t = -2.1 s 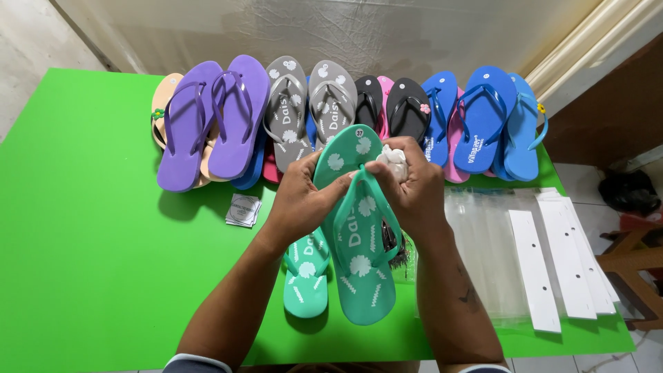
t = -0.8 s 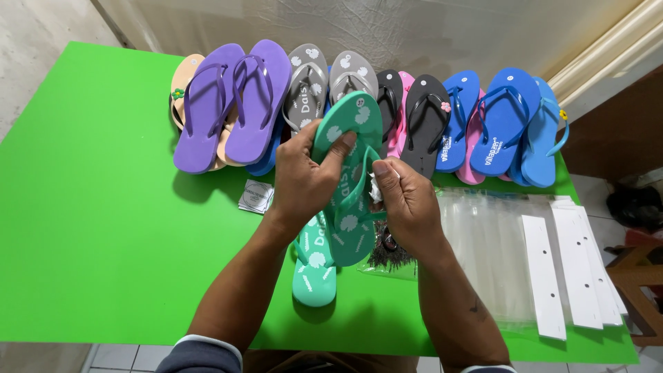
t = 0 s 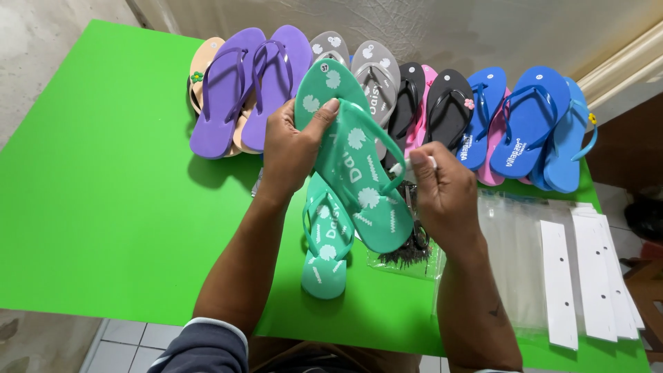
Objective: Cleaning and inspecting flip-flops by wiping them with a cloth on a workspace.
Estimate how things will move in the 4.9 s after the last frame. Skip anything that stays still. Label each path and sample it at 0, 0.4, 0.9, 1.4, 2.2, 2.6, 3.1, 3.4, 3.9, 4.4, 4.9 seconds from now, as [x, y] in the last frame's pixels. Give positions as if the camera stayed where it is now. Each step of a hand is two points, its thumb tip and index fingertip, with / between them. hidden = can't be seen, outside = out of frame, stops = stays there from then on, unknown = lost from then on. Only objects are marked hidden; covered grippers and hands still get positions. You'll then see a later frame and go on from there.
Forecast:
green Daisy flip-flop: [353, 157] [368, 172] [388, 143] [370, 146] [346, 133] [349, 137] [385, 131] [396, 127] [352, 109] [388, 175] [363, 162]
crumpled white cloth: [416, 164] [408, 156] [408, 170] [408, 171] [390, 157] [371, 181] [405, 158] [416, 150] [370, 177] [437, 156] [406, 161]
left hand: [346, 96]/[334, 114] [369, 125]/[361, 130] [387, 136]/[388, 102] [362, 123]/[360, 113] [322, 96]/[328, 107] [331, 104]/[334, 110] [382, 131]/[378, 103] [394, 133]/[393, 95] [346, 110]/[336, 89] [393, 154]/[393, 138] [362, 113]/[359, 125]
right hand: [416, 152]/[407, 170] [415, 149]/[401, 162] [432, 143]/[400, 157] [393, 156]/[386, 186] [402, 155]/[380, 137] [365, 188]/[367, 171] [413, 157]/[417, 143] [414, 157]/[425, 144] [358, 181]/[368, 167] [422, 150]/[423, 148] [409, 159]/[401, 184]

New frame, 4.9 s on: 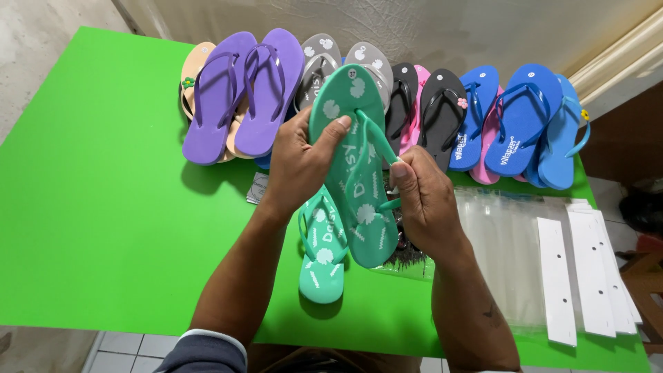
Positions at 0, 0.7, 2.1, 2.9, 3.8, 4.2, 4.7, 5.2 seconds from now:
green Daisy flip-flop: [355, 166] [338, 133] [365, 154] [350, 142] [354, 144] [331, 139] [345, 137] [351, 139]
crumpled white cloth: [399, 164] [416, 183] hidden [395, 187] [380, 189] [419, 170] [412, 196] [412, 190]
left hand: [353, 117]/[351, 129] [317, 97]/[316, 108] [368, 128]/[362, 94] [382, 133]/[331, 79] [385, 136]/[336, 82] [310, 92]/[345, 98] [317, 108]/[326, 109] [342, 108]/[352, 123]
right hand: [402, 163]/[394, 187] [437, 150]/[412, 164] [392, 182]/[378, 194] [372, 175]/[378, 168] [383, 174]/[373, 175] [431, 160]/[423, 157] [376, 190]/[385, 191] [381, 179]/[389, 182]

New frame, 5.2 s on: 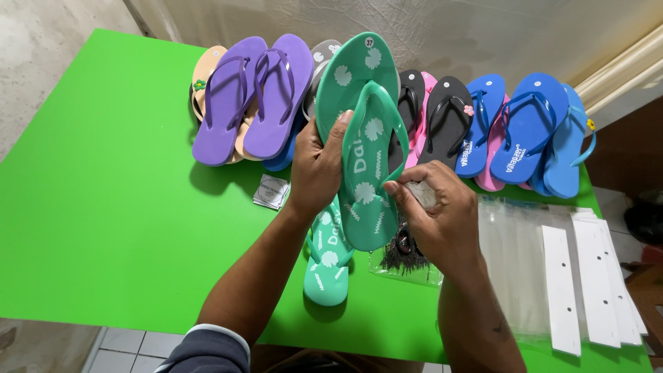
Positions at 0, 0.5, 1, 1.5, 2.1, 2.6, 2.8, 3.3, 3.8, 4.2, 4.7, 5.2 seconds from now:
green Daisy flip-flop: [363, 142] [362, 153] [375, 165] [386, 178] [375, 167] [386, 168] [373, 165] [391, 169] [371, 156] [392, 177] [408, 188] [397, 181]
crumpled white cloth: [421, 194] [421, 199] [457, 185] [480, 185] [432, 199] [380, 257] [403, 264] [404, 181] [454, 230] [472, 191] [464, 207] [494, 220]
left hand: [354, 112]/[364, 126] [354, 111]/[351, 128] [348, 121]/[350, 140] [362, 135]/[366, 151] [357, 127]/[358, 122] [373, 137]/[389, 134] [351, 128]/[342, 122] [376, 139]/[384, 149] [344, 124]/[354, 122] [372, 141]/[380, 146] [409, 164]/[408, 170] [401, 162]/[397, 157]
right hand: [391, 182]/[399, 185] [386, 194]/[392, 195] [440, 162]/[430, 160] [461, 156]/[461, 154] [451, 209]/[415, 176] [379, 267]/[374, 264] [406, 274]/[398, 262] [395, 186]/[405, 178] [473, 213]/[450, 218] [442, 170]/[445, 153] [417, 201]/[427, 190] [446, 206]/[448, 202]

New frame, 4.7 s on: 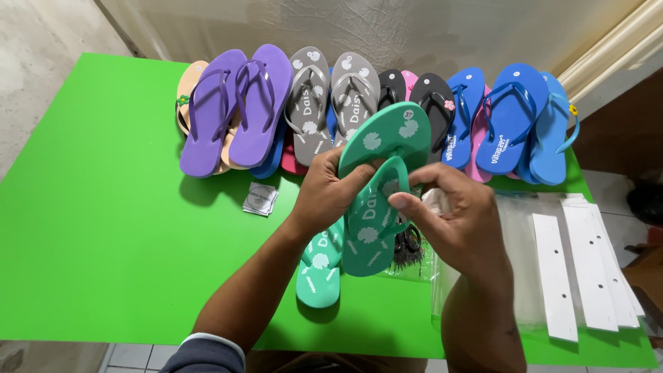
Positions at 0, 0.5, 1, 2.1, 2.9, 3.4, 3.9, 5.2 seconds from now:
green Daisy flip-flop: [379, 186] [368, 180] [312, 165] [280, 153] [335, 244] [330, 259] [321, 270] [322, 271]
green Daisy flip-flop: [320, 254] [320, 254] [320, 254] [320, 254] [256, 284] [269, 285] stops
crumpled white cloth: [434, 201] [462, 211] [460, 266] [380, 235] [371, 241] [373, 248] [370, 240] [358, 211]
left hand: [382, 163]/[382, 169] [370, 161]/[368, 157] [291, 123]/[296, 111] [241, 116]/[247, 97] [231, 243]/[232, 227] [242, 255]/[233, 237] [254, 265]/[237, 241] [287, 294]/[279, 275]
right hand: [387, 199]/[399, 187] [415, 202]/[418, 197] [476, 246]/[457, 269] [355, 226]/[372, 244] [350, 237]/[357, 229] [349, 249]/[352, 244] [364, 227]/[359, 228] [321, 275]/[314, 241]

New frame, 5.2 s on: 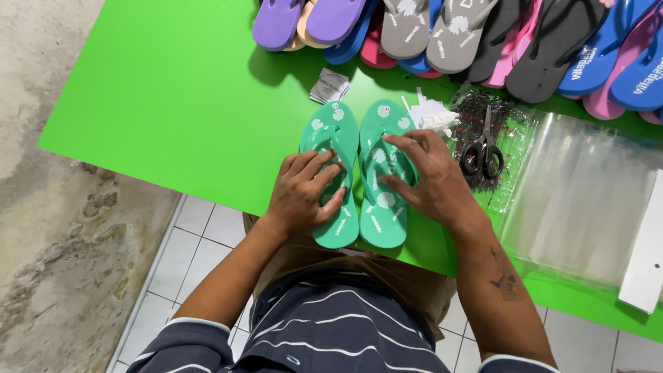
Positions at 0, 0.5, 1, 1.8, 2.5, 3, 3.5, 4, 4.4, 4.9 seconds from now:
green Daisy flip-flop: [385, 173] [386, 173] [386, 175] [385, 171] [383, 167] [385, 158] stops
left hand: [345, 188]/[341, 168] [347, 189]/[348, 154] [344, 191]/[349, 152] [346, 189]/[350, 149] [344, 185]/[349, 182] [456, 192]/[468, 191] [486, 205]/[502, 155] [490, 207]/[497, 158] stops
right hand: [385, 176]/[386, 138] [375, 182]/[377, 143] [371, 183]/[375, 145] [368, 176]/[378, 141] [365, 171]/[376, 139] [462, 162]/[459, 153] [541, 127]/[534, 125] [545, 60]/[539, 56] [508, 79]/[504, 80] [487, 85]/[483, 82]

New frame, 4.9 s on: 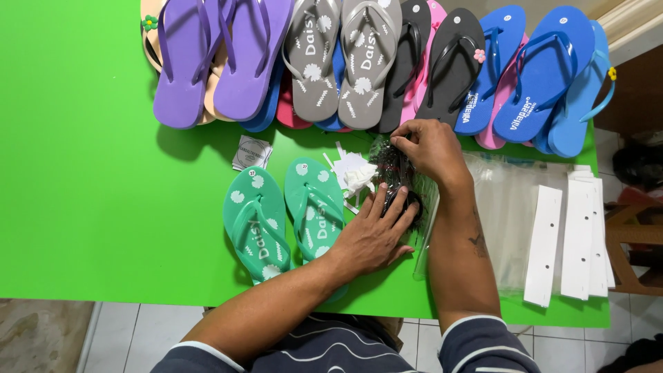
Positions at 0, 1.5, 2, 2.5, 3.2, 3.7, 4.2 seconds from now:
green Daisy flip-flop: [257, 227] [257, 227] [257, 227] [257, 227] [268, 234] [272, 233] [279, 231]
thin black tag fastener: [393, 142] [444, 103] [512, 123] [459, 176] [401, 235] [332, 234] [299, 235]
left hand: [414, 250]/[415, 206] [414, 251]/[417, 205] [422, 253]/[426, 211] [320, 275]/[315, 260] [264, 254]/[226, 229] [271, 249]/[249, 233] [285, 237]/[274, 226]
right hand: [397, 139]/[394, 134] [463, 84]/[466, 88] [548, 101]/[551, 115] [556, 152]/[551, 135] [420, 226]/[425, 225] [339, 239]/[337, 234] [313, 233]/[312, 229]

